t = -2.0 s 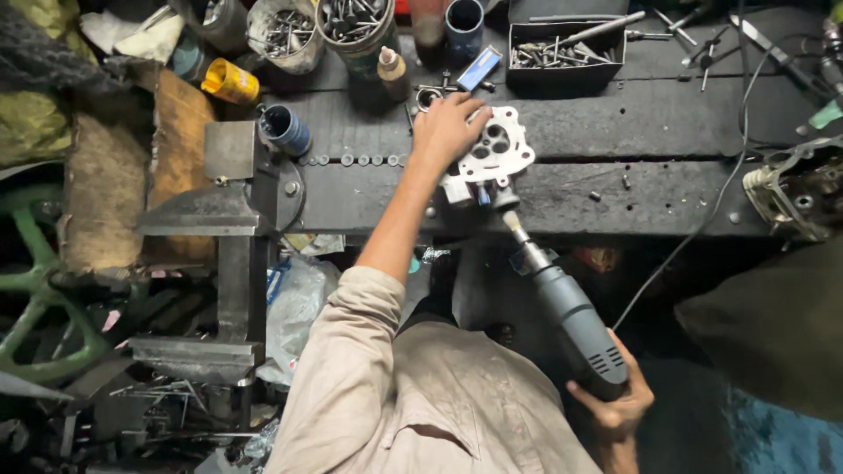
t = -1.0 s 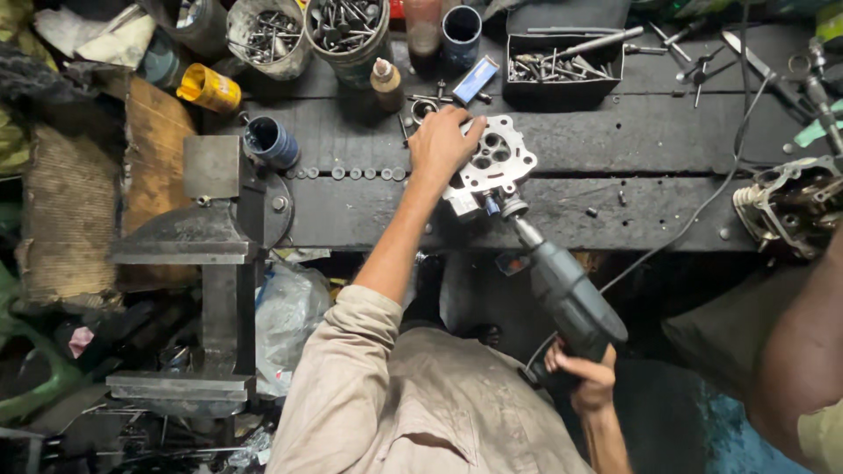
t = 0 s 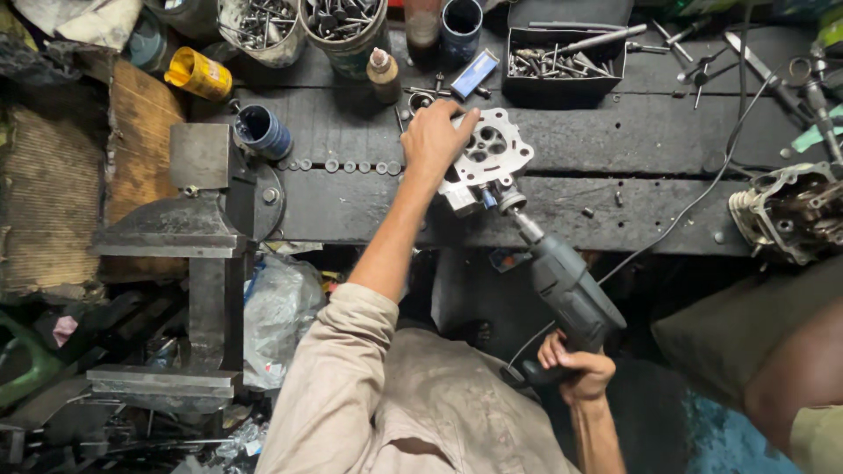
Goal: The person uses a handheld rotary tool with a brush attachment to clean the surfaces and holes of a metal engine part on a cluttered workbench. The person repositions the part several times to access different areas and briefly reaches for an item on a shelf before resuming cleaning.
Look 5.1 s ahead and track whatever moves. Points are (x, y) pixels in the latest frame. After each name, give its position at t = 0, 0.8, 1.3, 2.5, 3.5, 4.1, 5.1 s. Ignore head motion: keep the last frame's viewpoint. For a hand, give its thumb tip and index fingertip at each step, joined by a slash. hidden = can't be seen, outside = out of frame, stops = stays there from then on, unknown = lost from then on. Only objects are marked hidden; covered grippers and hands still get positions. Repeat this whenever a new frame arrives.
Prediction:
grey electric drill with brush attachment: (570, 288) (590, 293) (575, 271) (562, 301) (563, 351) (546, 300) (551, 276)
silver engine cylinder head: (483, 154) (486, 145) (487, 149) (476, 151) (467, 140) (463, 136) (450, 139)
left hand: (476, 111)/(460, 111) (474, 105)/(457, 105) (473, 113)/(458, 111) (473, 106)/(458, 105) (470, 101)/(455, 97) (468, 99)/(453, 93) (463, 99)/(444, 96)
right hand: (568, 348)/(560, 327) (569, 349)/(594, 316) (569, 336)/(599, 307) (571, 369)/(598, 319) (568, 419)/(591, 364) (554, 350)/(586, 307) (555, 350)/(554, 302)

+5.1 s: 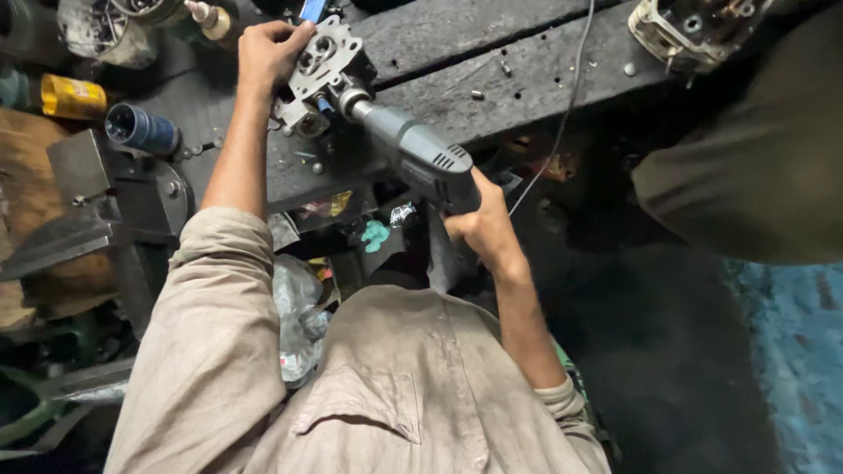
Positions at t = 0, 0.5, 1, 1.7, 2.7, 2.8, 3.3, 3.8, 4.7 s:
grey electric drill with brush attachment: (419, 151) (423, 170) (421, 176) (424, 162) (456, 162) (446, 157) (481, 181) (494, 177) (476, 167)
silver engine cylinder head: (320, 72) (305, 56) (310, 56) (347, 67) (355, 74) (354, 74) (354, 78) (361, 81) (362, 83)
left hand: (308, 25)/(298, 33) (295, 9)/(284, 17) (300, 18)/(289, 23) (322, 31)/(313, 36) (327, 40)/(323, 49) (328, 40)/(321, 47) (326, 37)/(320, 45) (338, 44)/(331, 51) (334, 43)/(327, 52)
right hand: (449, 225)/(438, 180) (454, 240)/(450, 176) (445, 243)/(456, 180) (450, 211)/(455, 165) (480, 238)/(488, 189) (476, 234)/(484, 185) (504, 246)/(513, 195) (518, 243)/(530, 195) (495, 235)/(502, 181)

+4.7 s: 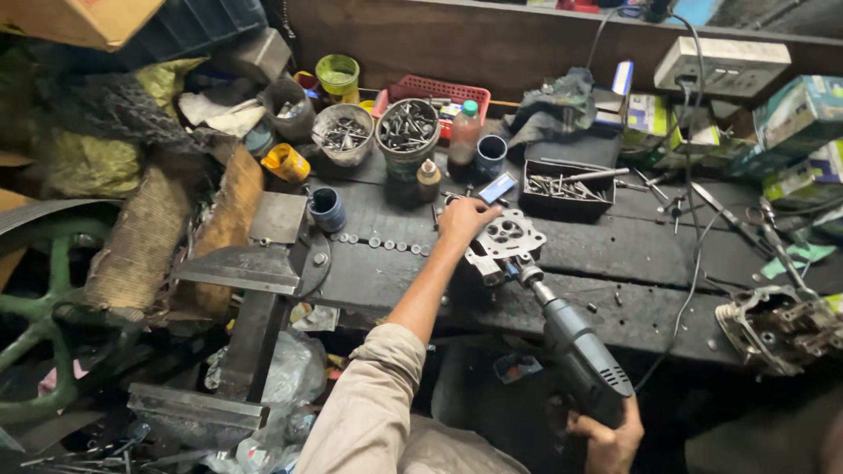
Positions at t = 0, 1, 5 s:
grey electric drill with brush attachment: (584, 354) (557, 359) hidden
right hand: (584, 421)/(601, 376) (564, 423)/(593, 367) unknown

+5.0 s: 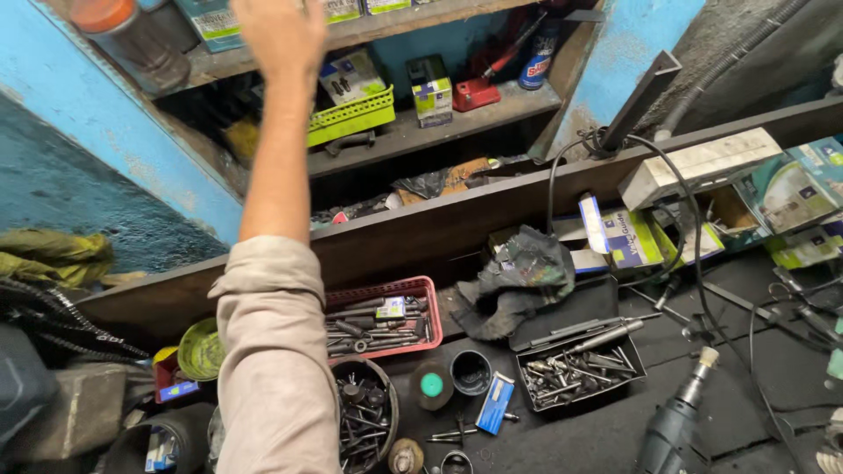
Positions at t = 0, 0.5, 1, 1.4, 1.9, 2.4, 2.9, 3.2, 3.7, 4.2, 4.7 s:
grey electric drill with brush attachment: hidden (691, 457) (709, 429) (748, 459) (753, 460) outside outside outside outside outside outside
teal cardboard box: (217, 21) outside (522, 205) outside outside hidden hidden hidden hidden hidden hidden

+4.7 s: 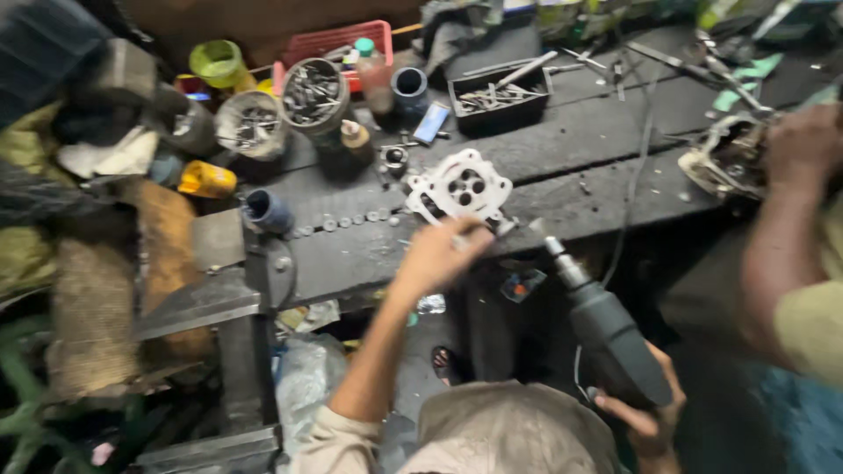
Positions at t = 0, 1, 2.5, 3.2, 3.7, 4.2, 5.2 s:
grey electric drill with brush attachment: (613, 337) (568, 309) (548, 278) (569, 280) (563, 291) (566, 298) (558, 310)
left hand: (485, 242)/(478, 226) (447, 152)/(437, 155) (453, 150)/(440, 155) stops
right hand: (598, 395)/(632, 339) (594, 365)/(591, 307) (574, 330)/(547, 306) (584, 334)/(582, 274) (580, 344)/(577, 288) (576, 358)/(581, 302) (578, 369)/(576, 312)

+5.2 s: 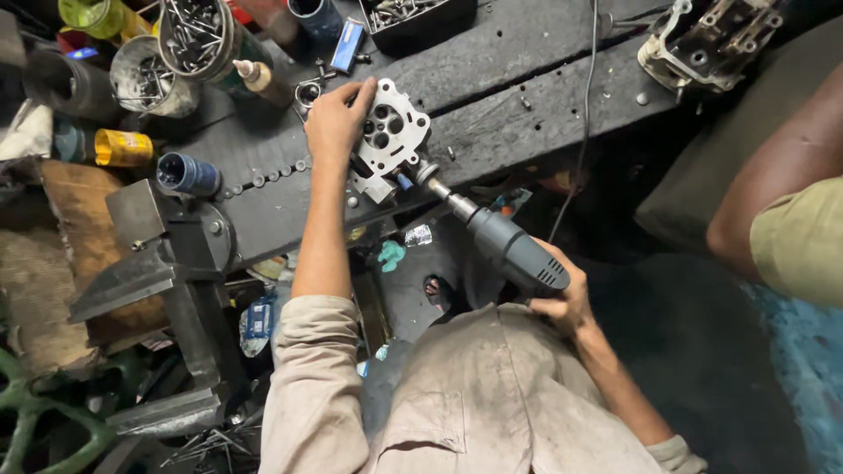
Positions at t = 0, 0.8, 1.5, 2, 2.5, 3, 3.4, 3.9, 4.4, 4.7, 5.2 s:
grey electric drill with brush attachment: (511, 245) (497, 227) (495, 204) (491, 196) (507, 214) (534, 223) (512, 230) (506, 233) (505, 216) (532, 217) (501, 210)
silver engine cylinder head: (387, 137) (382, 132) (378, 130) (376, 126) (380, 128) (381, 128) (379, 132) (377, 138) (377, 137) (375, 136) (362, 155)
left hand: (372, 84)/(363, 88) (361, 80)/(355, 87) (353, 80)/(348, 89) (353, 80)/(348, 90) (354, 79)/(347, 90) (351, 83)/(345, 95) (353, 87)/(347, 97) (349, 90)/(343, 98) (349, 91)/(344, 102) (342, 92)/(342, 102) (320, 160)/(323, 174)
right hand: (533, 304)/(530, 245) (509, 275)/(515, 220) (527, 257)/(497, 231) (531, 251)/(502, 229) (535, 275)/(513, 242) (553, 277)/(537, 250) (525, 286)/(526, 232) (514, 278)/(515, 234) (528, 273)/(508, 252) (555, 272)/(542, 257) (502, 273)/(520, 218)

